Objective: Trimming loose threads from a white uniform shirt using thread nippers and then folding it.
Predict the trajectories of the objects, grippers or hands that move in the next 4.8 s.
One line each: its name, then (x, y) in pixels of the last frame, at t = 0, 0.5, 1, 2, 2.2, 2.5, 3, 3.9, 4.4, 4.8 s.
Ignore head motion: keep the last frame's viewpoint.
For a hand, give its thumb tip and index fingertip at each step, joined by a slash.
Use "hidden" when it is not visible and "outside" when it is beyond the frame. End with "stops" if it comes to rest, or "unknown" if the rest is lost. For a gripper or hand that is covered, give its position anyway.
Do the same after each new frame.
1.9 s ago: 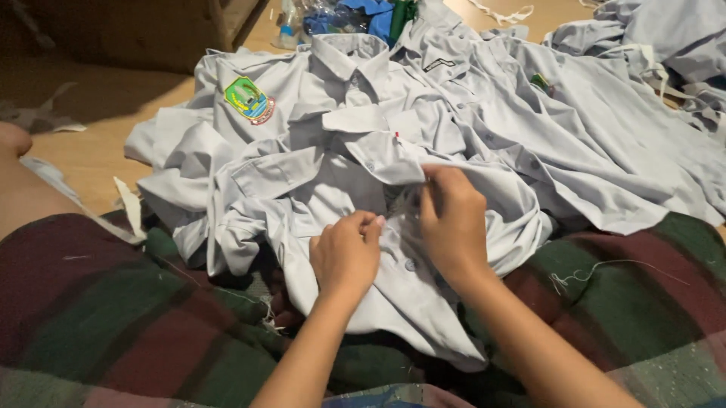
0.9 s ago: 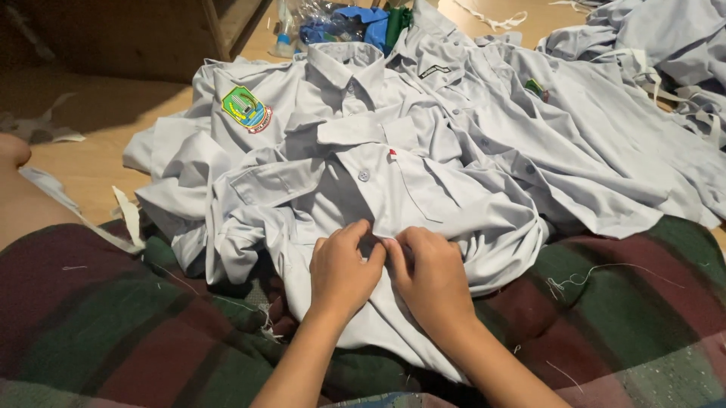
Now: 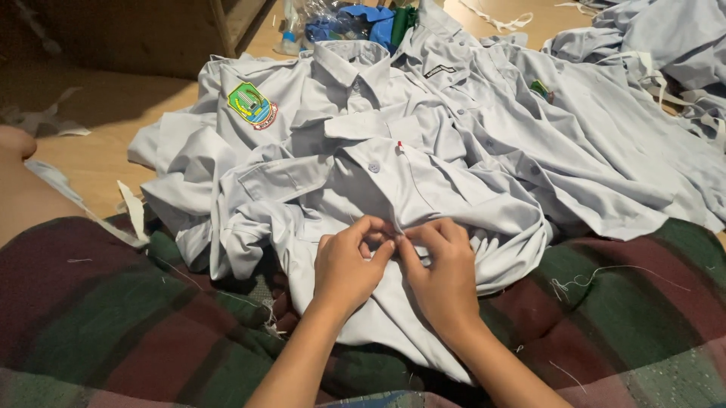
left hand: (393, 250)/(388, 235) (392, 249)/(388, 230) (391, 248)/(381, 219) (389, 247)/(380, 220) (389, 247)/(380, 220) (390, 247)/(388, 242) (391, 245)/(393, 242) (392, 248)/(386, 246) (390, 249)/(384, 247) (401, 248)/(389, 253)

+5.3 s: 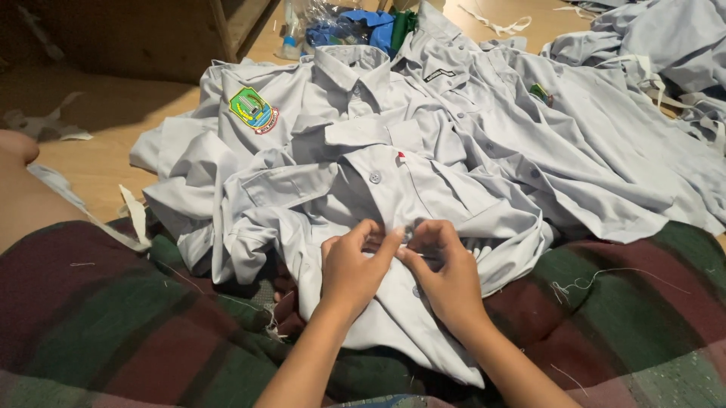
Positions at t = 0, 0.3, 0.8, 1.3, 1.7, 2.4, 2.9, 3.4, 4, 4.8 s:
white uniform shirt with a small red-and-white flag patch: (389, 227) (384, 222) (381, 219) (380, 222) (384, 219) (387, 220) (386, 223) (384, 226) (383, 224) (385, 208)
left hand: (399, 234)/(389, 248) (391, 216)/(386, 234) (374, 164)/(362, 180) (369, 180)/(343, 159) (422, 242)/(402, 248) (431, 286)/(415, 286) (422, 278)/(417, 268) (404, 289)/(406, 282) (402, 224)/(409, 260) (372, 160)/(375, 181)
right hand: (397, 253)/(415, 237) (390, 259)/(403, 245) (395, 251)/(406, 231) (378, 283)/(397, 253) (433, 263)/(431, 248) (438, 247)/(458, 249) (436, 270)/(431, 240) (426, 279)/(410, 255) (411, 281)/(408, 249) (473, 229)/(469, 205)

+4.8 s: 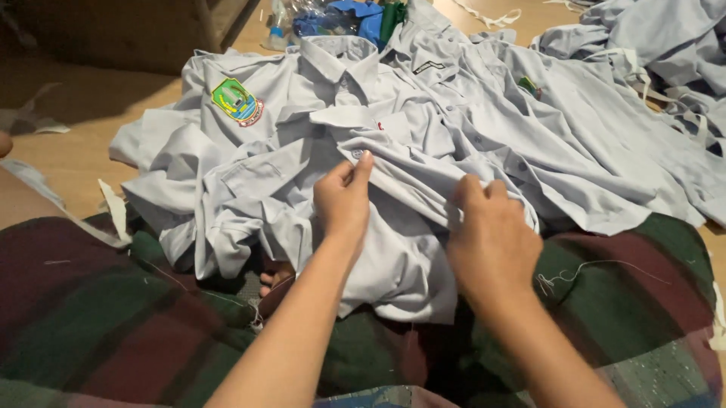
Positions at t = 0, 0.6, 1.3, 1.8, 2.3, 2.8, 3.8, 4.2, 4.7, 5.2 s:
white uniform shirt with a small red-and-white flag patch: (378, 207) (384, 209) (376, 216) (375, 218) stops
left hand: (365, 159)/(369, 180) (343, 147)/(346, 157) (386, 256)/(382, 275) (406, 265)/(387, 268) (367, 247)/(368, 247) (373, 251)/(380, 257) (406, 270)/(383, 231) (405, 273)/(406, 268) (399, 267)/(390, 248) (388, 258)/(365, 237)
right hand: (466, 229)/(461, 205) (503, 238)/(493, 187) (426, 264)/(416, 265) (446, 226)/(448, 236) (419, 246)/(423, 237) (430, 242)/(427, 241) (429, 271)/(434, 263) (426, 276)/(421, 263) (418, 273)/(415, 266) (400, 270)/(410, 259)

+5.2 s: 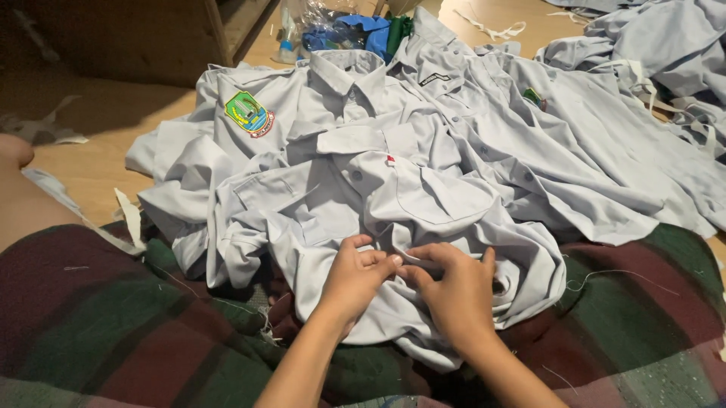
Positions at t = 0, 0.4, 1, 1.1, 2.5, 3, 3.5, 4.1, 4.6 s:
left hand: (392, 262)/(370, 241) (393, 266)/(369, 235) (389, 269)/(375, 245) (389, 269)/(375, 245) (389, 266)/(366, 220) (392, 279)/(407, 255) (392, 274)/(392, 266) (403, 268)/(398, 262) (407, 271)/(401, 269)
right hand: (405, 274)/(415, 263) (416, 278)/(413, 269) (410, 282)/(414, 268) (408, 280)/(414, 273) (407, 281)/(406, 263) (413, 287)/(405, 269) (418, 286)/(407, 262) (422, 270)/(421, 257) (432, 281)/(427, 259)

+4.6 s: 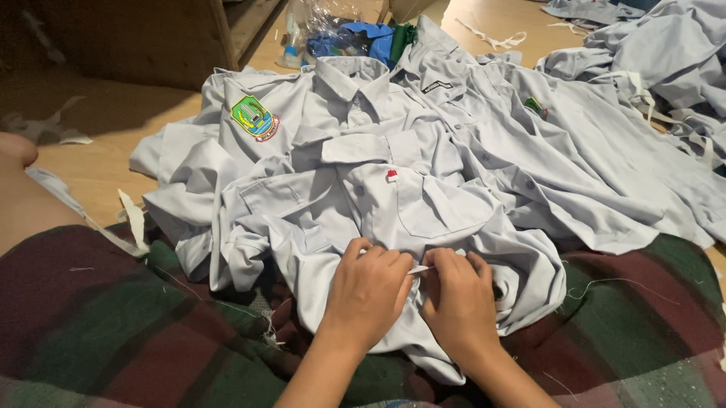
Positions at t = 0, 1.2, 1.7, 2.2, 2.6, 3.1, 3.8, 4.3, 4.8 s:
white uniform shirt with a small red-and-white flag patch: (381, 236) (381, 234) (376, 229) (379, 228) stops
left hand: (408, 274)/(403, 272) (394, 278)/(398, 258) (324, 218)/(299, 181) (386, 237)/(369, 195) (356, 210)/(343, 163) (432, 312)/(409, 286) (421, 304)/(421, 298) (429, 305)/(435, 292) (441, 313)/(437, 307)
right hand: (433, 285)/(428, 263) (406, 287)/(413, 265) (426, 287)/(423, 274) (417, 287)/(418, 282) (468, 275)/(463, 255) (451, 290)/(469, 265) (434, 310)/(448, 296) (440, 297)/(446, 280) (458, 270)/(464, 248)

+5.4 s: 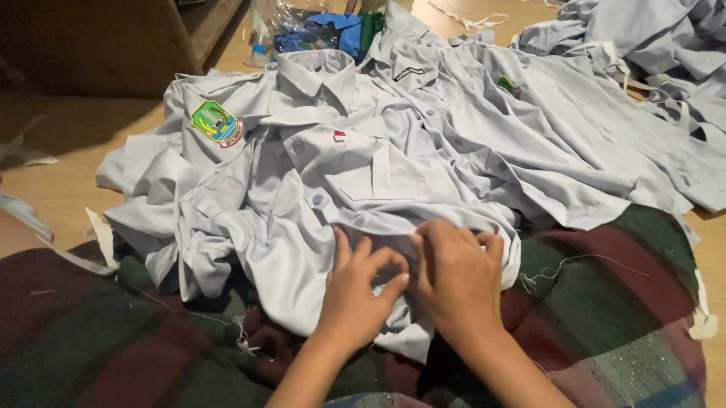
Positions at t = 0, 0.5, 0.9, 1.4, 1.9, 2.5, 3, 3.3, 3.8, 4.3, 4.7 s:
left hand: (405, 281)/(403, 275) (385, 277)/(383, 284) (389, 282)/(392, 283) (388, 278)/(389, 282) (379, 252)/(386, 285) (390, 261)/(385, 269) (403, 277)/(396, 276) (394, 276)/(392, 274) (384, 270)/(384, 283) stops
right hand: (419, 242)/(423, 239) (397, 278)/(390, 261) (409, 277)/(401, 262) (405, 276)/(398, 261) (398, 287)/(398, 260) (405, 277)/(402, 260) (409, 279)/(405, 257) (409, 277)/(407, 262) (398, 279)/(402, 264) (397, 280)/(401, 265) (396, 280)/(400, 258)

